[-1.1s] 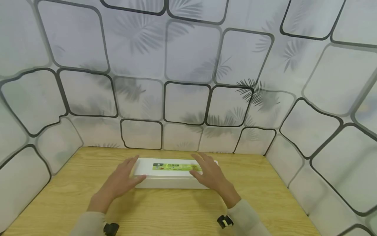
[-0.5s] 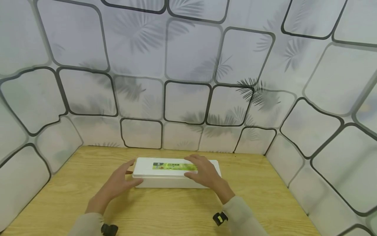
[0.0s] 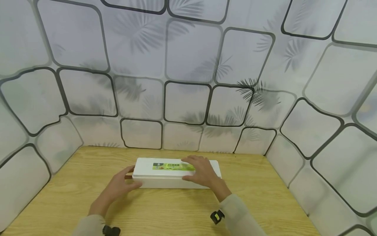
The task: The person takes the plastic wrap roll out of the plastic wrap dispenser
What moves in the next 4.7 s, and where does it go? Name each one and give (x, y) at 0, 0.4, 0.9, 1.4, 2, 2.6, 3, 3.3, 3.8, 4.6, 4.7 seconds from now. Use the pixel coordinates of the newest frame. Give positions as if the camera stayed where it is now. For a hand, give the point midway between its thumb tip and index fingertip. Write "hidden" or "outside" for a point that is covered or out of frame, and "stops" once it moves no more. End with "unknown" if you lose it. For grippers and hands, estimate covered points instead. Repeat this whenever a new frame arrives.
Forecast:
white dispenser lid with green label: (177, 167) (177, 167) (177, 167) (177, 167) (177, 168) (177, 168) (177, 167) (178, 165) (184, 163) (195, 161) (196, 161)
right hand: (181, 169) (180, 169) (178, 170) (177, 171) (177, 173) (177, 173) (177, 172) (178, 171) (184, 168) (194, 166) (196, 166)

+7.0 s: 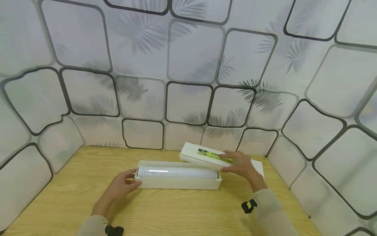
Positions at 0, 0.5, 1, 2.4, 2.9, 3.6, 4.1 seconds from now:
white dispenser lid with green label: (221, 159) (226, 159) (230, 160) (239, 161) (239, 163) (239, 164) (241, 166)
right hand: (219, 162) (224, 161) (228, 162) (236, 162) (236, 164) (237, 166) (238, 168)

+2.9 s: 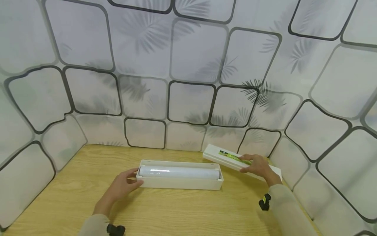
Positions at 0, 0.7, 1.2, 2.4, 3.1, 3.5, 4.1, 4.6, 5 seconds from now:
right hand: (239, 165) (239, 166) (240, 168) (232, 156) (208, 159) (199, 165) (193, 170) (191, 172) (189, 171)

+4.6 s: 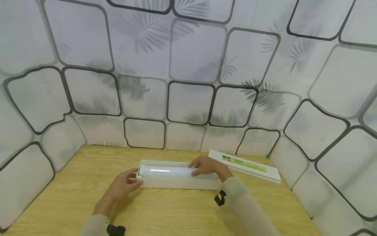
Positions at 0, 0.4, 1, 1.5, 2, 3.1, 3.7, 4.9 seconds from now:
plastic wrap roll: (179, 172) (179, 172) (179, 172) (179, 172) (179, 172) (178, 169) (180, 167) (195, 168)
right hand: (190, 172) (188, 171) (187, 171) (186, 171) (185, 170) (186, 167) (190, 165) (204, 166)

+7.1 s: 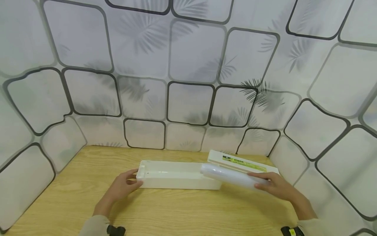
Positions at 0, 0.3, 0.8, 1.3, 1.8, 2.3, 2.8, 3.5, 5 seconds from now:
plastic wrap roll: (242, 179) (249, 181) (258, 184) (262, 185) (264, 186) (263, 188) stops
right hand: (250, 179) (257, 180) (265, 183) (270, 183) (271, 184) (269, 186) stops

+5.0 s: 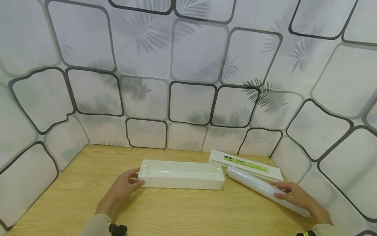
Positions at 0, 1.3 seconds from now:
right hand: (272, 188) (254, 172)

